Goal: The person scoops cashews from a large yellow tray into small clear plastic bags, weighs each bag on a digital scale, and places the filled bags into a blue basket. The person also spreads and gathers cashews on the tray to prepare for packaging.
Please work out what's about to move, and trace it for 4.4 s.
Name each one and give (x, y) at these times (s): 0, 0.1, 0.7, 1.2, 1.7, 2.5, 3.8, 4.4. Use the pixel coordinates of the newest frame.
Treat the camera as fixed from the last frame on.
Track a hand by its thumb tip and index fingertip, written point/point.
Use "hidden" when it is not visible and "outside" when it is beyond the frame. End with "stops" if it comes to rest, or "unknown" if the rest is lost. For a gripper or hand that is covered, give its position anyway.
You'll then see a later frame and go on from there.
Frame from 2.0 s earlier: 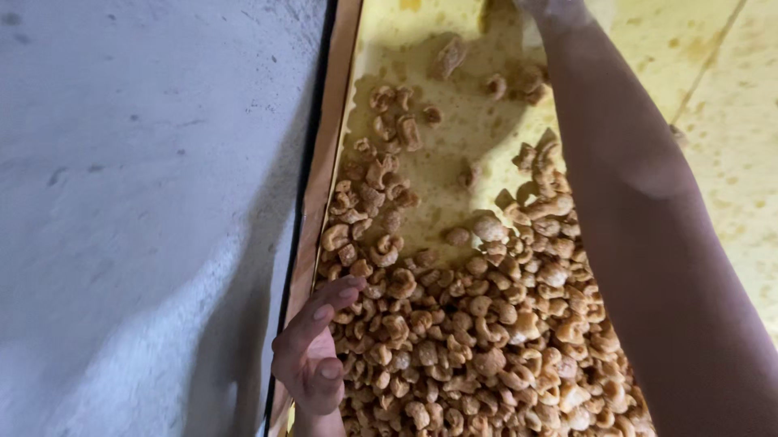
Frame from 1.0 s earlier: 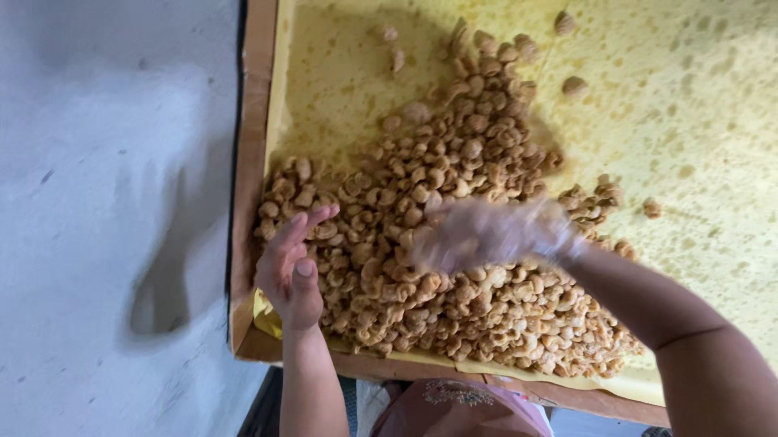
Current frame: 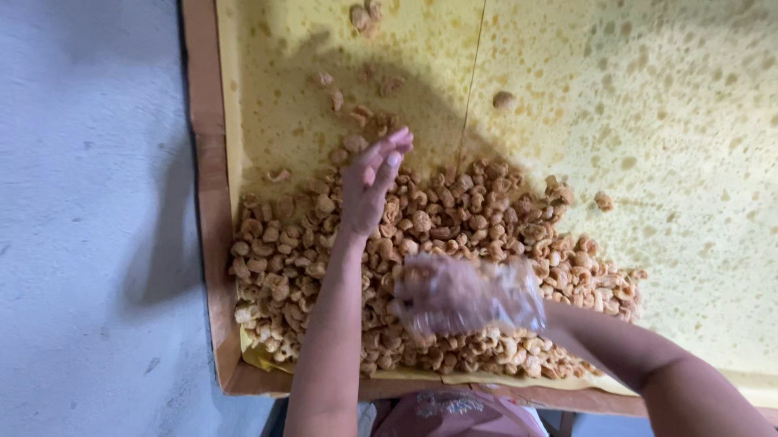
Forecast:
pile of cashews: (432, 261) (433, 281) (437, 282) (436, 266) (465, 265) (512, 268) outside outside
left hand: (395, 156)/(403, 131) (394, 161)/(402, 136) (362, 168)/(370, 134) (360, 154)/(369, 123) (414, 199)/(419, 174) (339, 83)/(345, 62) outside outside
right hand: (413, 321)/(389, 306) (416, 283)/(401, 262) (371, 53)/(369, 22) (417, 272)/(397, 248) (554, 99)/(553, 62) (505, 296)/(509, 274) outside outside

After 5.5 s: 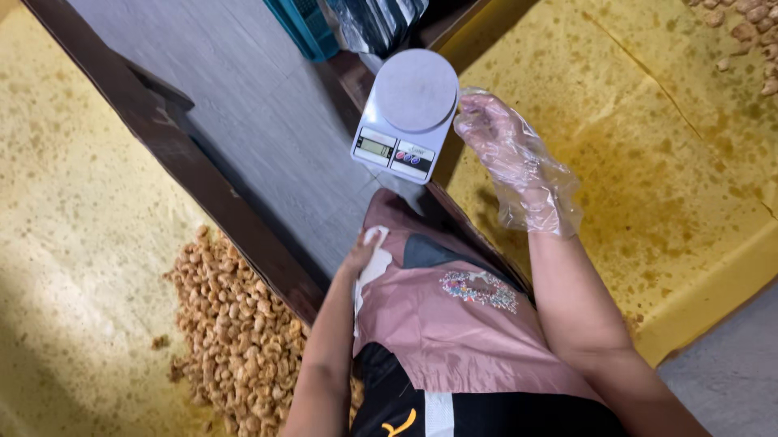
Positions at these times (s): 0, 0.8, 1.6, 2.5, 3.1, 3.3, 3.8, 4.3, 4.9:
clear plastic pouch with silver back: hidden hidden hidden (295, 4) (54, 79) (83, 145) (78, 312) (83, 367) (127, 372)
left hand: (382, 231)/(359, 222) (338, 199)/(325, 176) (297, 162)/(283, 139) outside (30, 124)/(28, 122) (57, 178)/(49, 170) (115, 307)/(115, 301) (150, 343)/(155, 348) (149, 371)/(139, 360)
right hand: (458, 124)/(461, 98) (479, 111)/(482, 86) (500, 109)/(504, 87) (483, 127)/(490, 115) (358, 144)/(349, 115) (290, 208)/(269, 175) (34, 368)/outside (110, 350)/(143, 349) (141, 358)/(156, 354)

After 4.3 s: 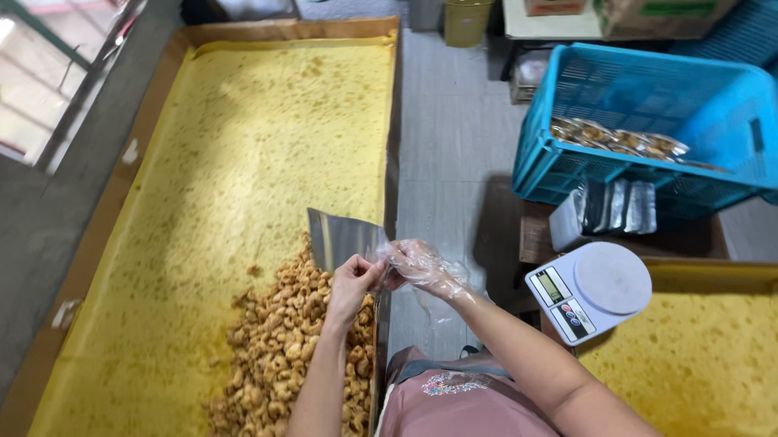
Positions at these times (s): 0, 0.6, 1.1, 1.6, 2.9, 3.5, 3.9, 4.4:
pile of cashews: (289, 352) (289, 352) (289, 352) (289, 352) (289, 352) (289, 352) (289, 352) (313, 331)
clear plastic pouch with silver back: (346, 243) (347, 268) (321, 300) (300, 325) (310, 307) (290, 281) (280, 279) (270, 302)
left hand: (383, 266)/(378, 271) (361, 281)/(360, 269) (335, 339)/(301, 322) (264, 374)/(259, 361) (269, 357)/(280, 352) (300, 302)/(301, 297) (277, 287)/(271, 272) (260, 327)/(249, 310)
right hand: (383, 249)/(381, 265) (364, 269)/(366, 275) (322, 307)/(321, 300) (325, 306)/(327, 305) (334, 273)/(332, 276) (298, 275)/(284, 279) (334, 212)/(332, 212) (325, 239)/(335, 247)

